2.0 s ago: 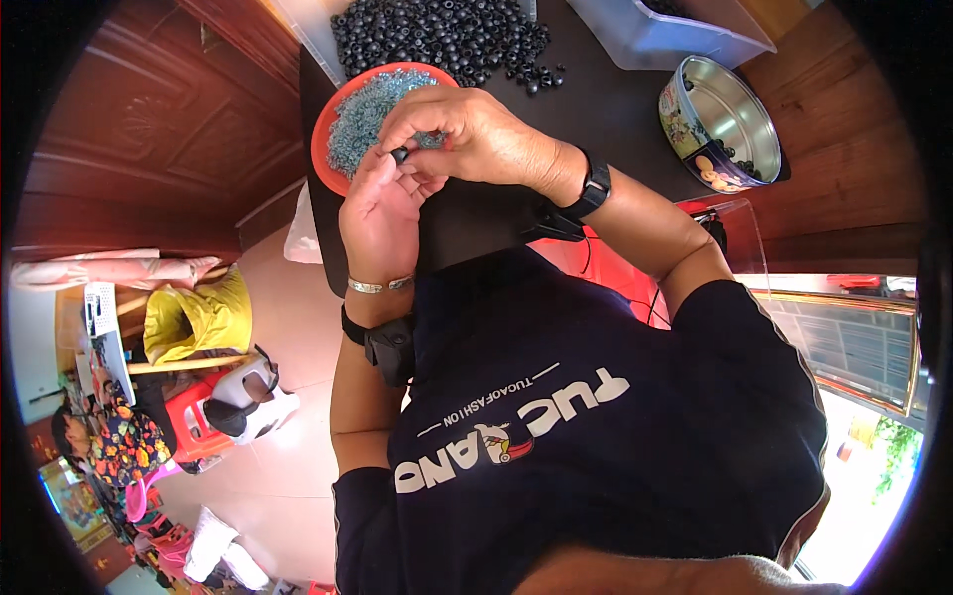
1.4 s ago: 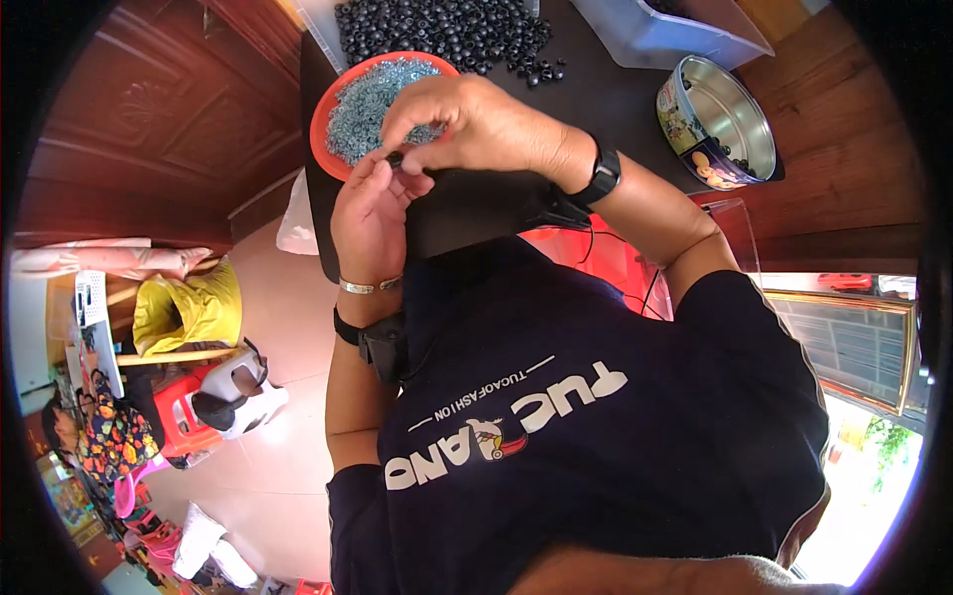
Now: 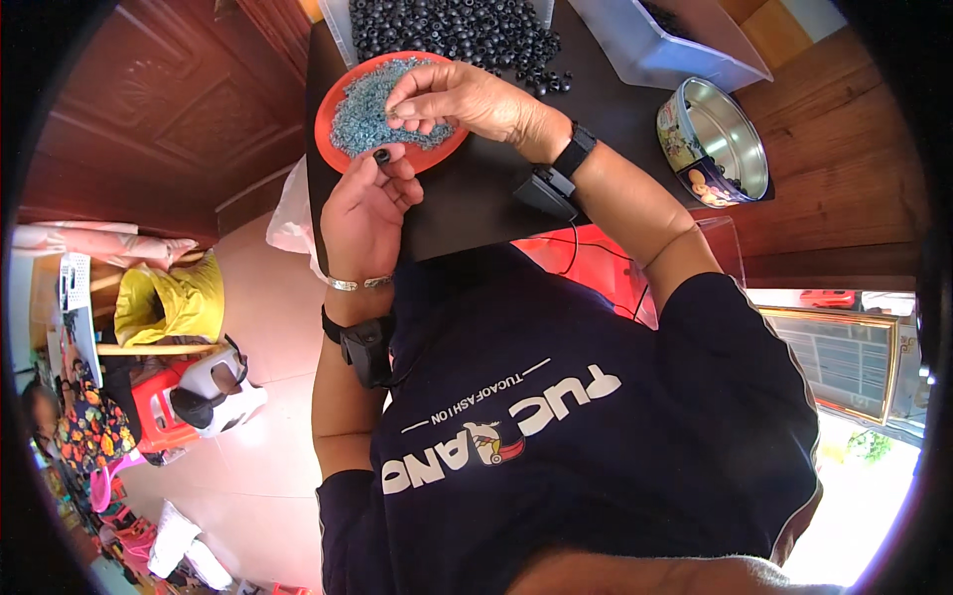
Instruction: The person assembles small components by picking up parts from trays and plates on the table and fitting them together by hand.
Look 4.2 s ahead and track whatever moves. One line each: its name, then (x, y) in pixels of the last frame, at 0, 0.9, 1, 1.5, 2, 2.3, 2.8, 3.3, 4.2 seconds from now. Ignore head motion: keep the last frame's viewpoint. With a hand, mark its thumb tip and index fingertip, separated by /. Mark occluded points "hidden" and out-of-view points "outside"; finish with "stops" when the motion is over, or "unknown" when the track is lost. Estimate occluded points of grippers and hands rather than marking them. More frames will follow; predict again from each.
black round plastic shell: (383, 155) (367, 159) (368, 157) (380, 164) (401, 165) (417, 142) (431, 138) (442, 138) (443, 143)
black round plastic cap: hidden hidden hidden hidden hidden (472, 71) (453, 100) (446, 129) (445, 137)
small translucent blue insert: (390, 118) (384, 145) (384, 148) (381, 162) (401, 164) (418, 141) (431, 136) hidden hidden
left hand: (365, 161)/(397, 149) (359, 158)/(387, 139) (356, 156)/(385, 137) (364, 167)/(390, 160) (383, 166)/(410, 161) (393, 140)/(425, 137) (411, 137)/(444, 136) (419, 137)/(455, 134) (422, 140)/(455, 132)
right hand: (399, 112)/(390, 113) (392, 159)/(383, 150) (391, 156)/(384, 149) (485, 54)/(481, 45) (496, 68)/(490, 67) (480, 75)/(468, 70) (462, 100)/(442, 101) (457, 126)/(436, 125) (453, 126)/(433, 131)

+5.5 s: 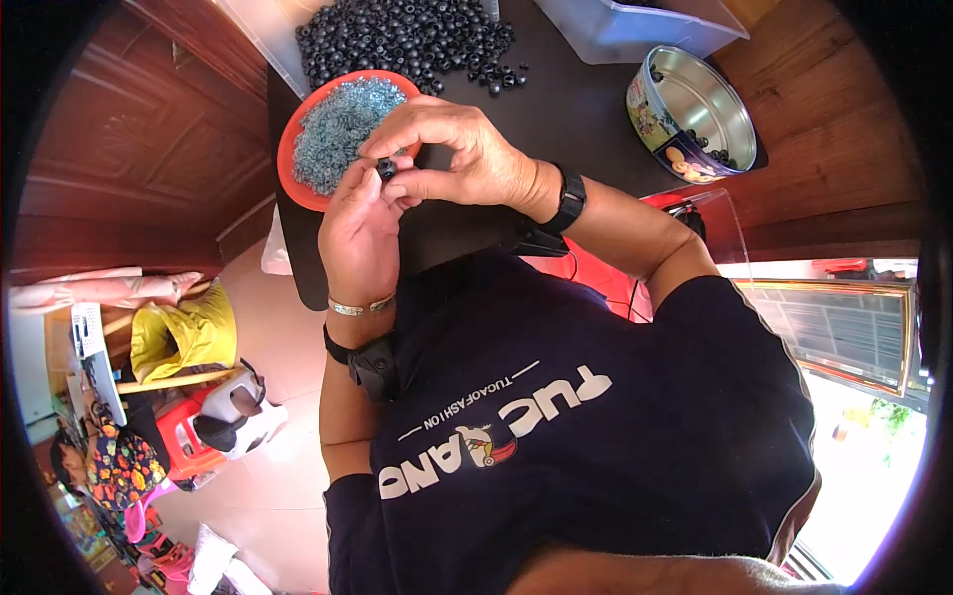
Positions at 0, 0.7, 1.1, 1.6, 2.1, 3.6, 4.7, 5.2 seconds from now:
black round plastic shell: hidden hidden hidden hidden hidden (389, 176) (387, 203) (347, 216)
left hand: (364, 172)/(391, 145) (365, 170)/(394, 146) (363, 172)/(391, 143) (363, 180)/(389, 153) (336, 188)/(372, 172) (368, 177)/(393, 167) (368, 204)/(390, 185) (332, 224)/(354, 214)
right hand: (395, 183)/(375, 159) (391, 169)/(376, 155) (393, 187)/(377, 154) (392, 199)/(379, 176) outside (400, 185)/(382, 172) (396, 219)/(392, 192) (385, 154)/(374, 149)

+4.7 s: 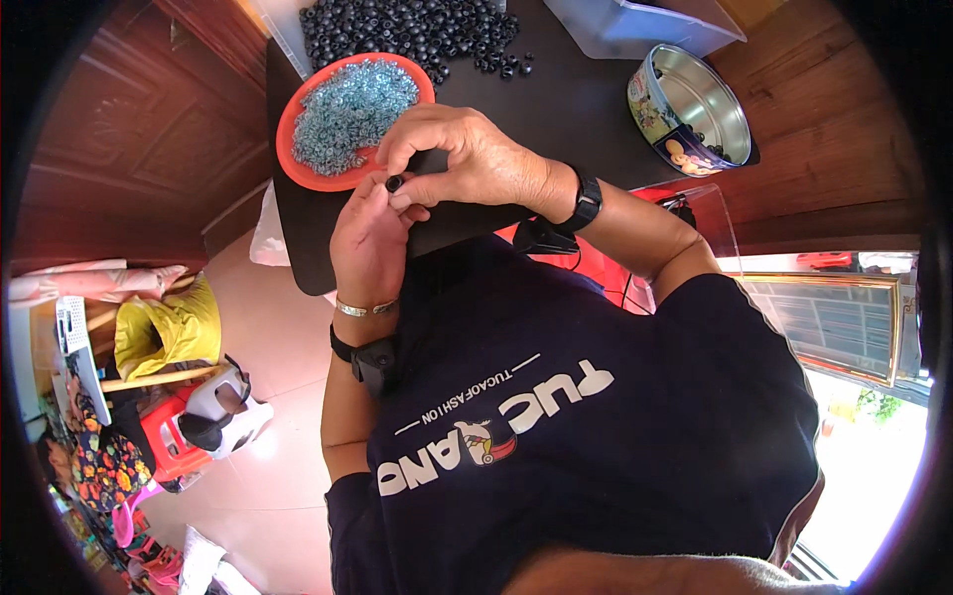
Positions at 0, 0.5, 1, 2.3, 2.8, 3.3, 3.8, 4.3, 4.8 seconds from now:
black round plastic shell: (393, 183) (349, 197) (345, 200) (341, 126) (339, 137) (351, 133) (338, 137) (332, 137) (374, 148)
left hand: (373, 184)/(396, 165) (333, 205)/(356, 195) (331, 209)/(352, 197) (326, 128)/(350, 126) (325, 140)/(347, 140) (335, 136)/(358, 132) (321, 139)/(346, 134) (316, 141)/(338, 134) (368, 150)/(366, 143)
right hand: (403, 199)/(401, 170) (390, 136)/(378, 131) (381, 145)/(375, 139) (364, 123)/(362, 121) (366, 140)/(357, 131) (363, 125)/(369, 123) (362, 136)/(356, 128) (361, 124)/(355, 121) (362, 137)/(368, 144)

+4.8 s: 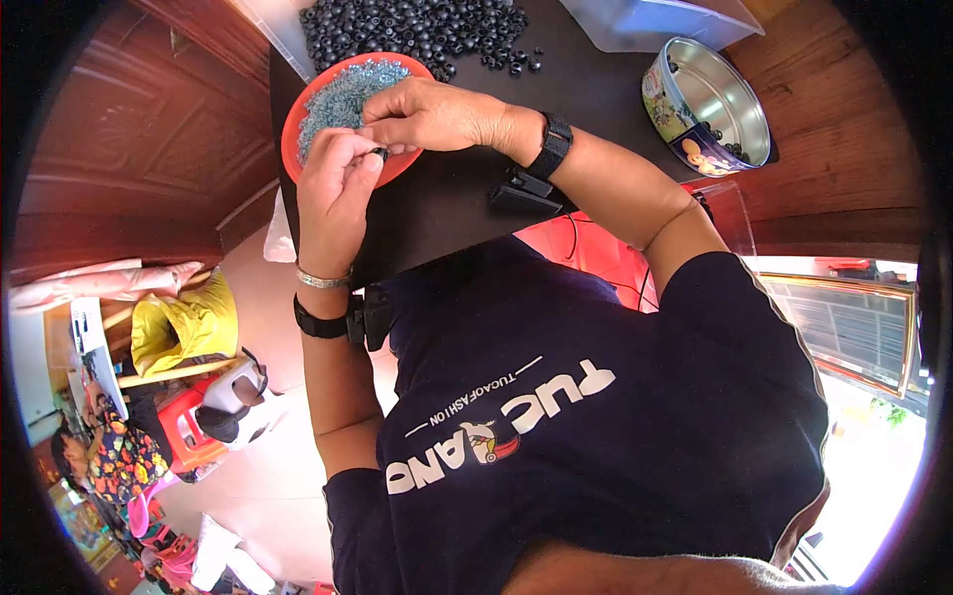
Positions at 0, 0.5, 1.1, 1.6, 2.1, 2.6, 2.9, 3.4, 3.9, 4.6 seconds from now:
black round plastic shell: (378, 153) (354, 137) (350, 137) (351, 142) (329, 164) (336, 176) (354, 172) (379, 171) (380, 174) (398, 161)
black round plastic cap: hidden hidden hidden hidden hidden hidden (425, 61) (396, 157) (394, 157) (403, 139)
small translucent blue insert: hidden (358, 125) (355, 126) (341, 145) (329, 163) (336, 174) (354, 171) (379, 170) (380, 172) (398, 161)
left hand: (372, 156)/(370, 148) (338, 139)/(354, 131) (333, 139)/(351, 127) (337, 144)/(351, 141) (317, 171)/(336, 160) (322, 180)/(343, 174) (338, 177)/(362, 169) (362, 171)/(392, 165) (362, 176)/(393, 168) (376, 163)/(408, 156)
right hand: (367, 141)/(374, 147) (366, 129)/(369, 127) (370, 129)/(366, 116) (368, 147)/(361, 133) (428, 54)/(422, 50) (490, 53)/(484, 52) (432, 63)/(423, 61) (409, 165)/(384, 152) (407, 160)/(383, 153) (412, 131)/(388, 141)

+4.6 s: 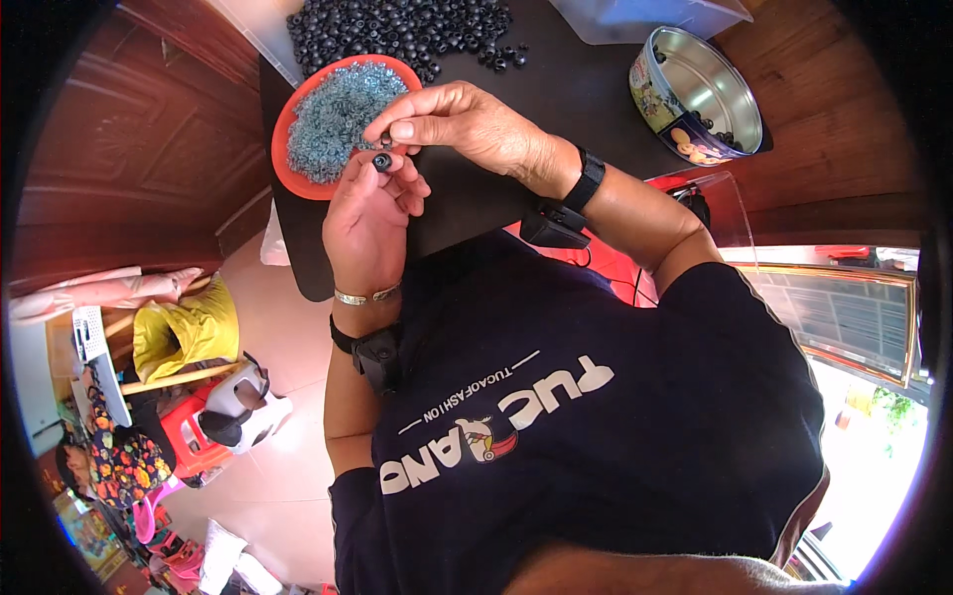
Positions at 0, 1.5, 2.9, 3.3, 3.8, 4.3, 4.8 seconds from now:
black round plastic shell: (381, 161) (384, 165) (385, 157) (383, 158) (360, 164) stops
black round plastic cap: (386, 138) (384, 159) (384, 153) (399, 126) (381, 141) (358, 164) (361, 167)
small translucent blue insert: (381, 161) hidden hidden (383, 158) (360, 162) hidden hidden
left hand: (360, 164)/(391, 156) (359, 162)/(395, 141) (356, 154)/(385, 145) (360, 164)/(392, 155) (339, 171)/(370, 162) (345, 172)/(367, 159) (342, 172)/(372, 147)
right hand: (394, 130)/(371, 141) (394, 179)/(377, 156) (397, 166)/(386, 147) (409, 138)/(396, 120) (394, 147)/(374, 133) (376, 164)/(355, 154) (381, 181)/(351, 159)

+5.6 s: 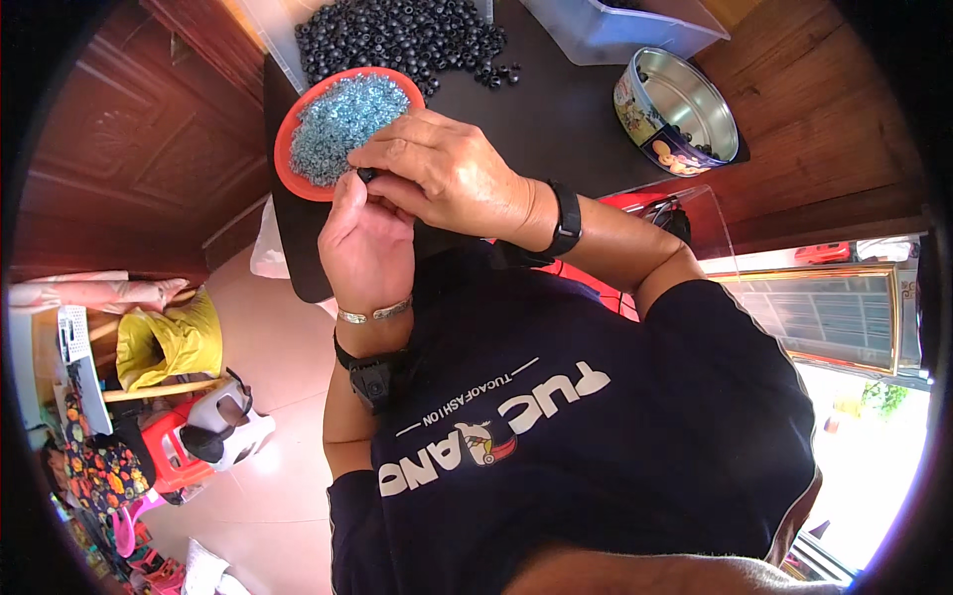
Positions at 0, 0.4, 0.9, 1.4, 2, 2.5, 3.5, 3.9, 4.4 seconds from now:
black round plastic shell: (366, 176) (370, 166) (374, 154) (375, 161) hidden hidden hidden hidden hidden
black round plastic cap: (366, 173) (370, 163) (374, 151) (375, 158) hidden hidden hidden hidden hidden
left hand: (349, 174)/(370, 144) (351, 175)/(371, 156) (354, 155)/(380, 130) (354, 163)/(384, 142) (352, 180)/(379, 179) (351, 184)/(375, 185) (387, 179)/(405, 172) (397, 189)/(413, 175) (404, 189)/(416, 190)
right hand: (379, 186)/(362, 158) (379, 187)/(366, 163) (386, 169)/(369, 141) (388, 177)/(379, 158) outside (509, 67)/(509, 60) (420, 178)/(402, 167) (421, 191)/(406, 177) (425, 186)/(413, 175)

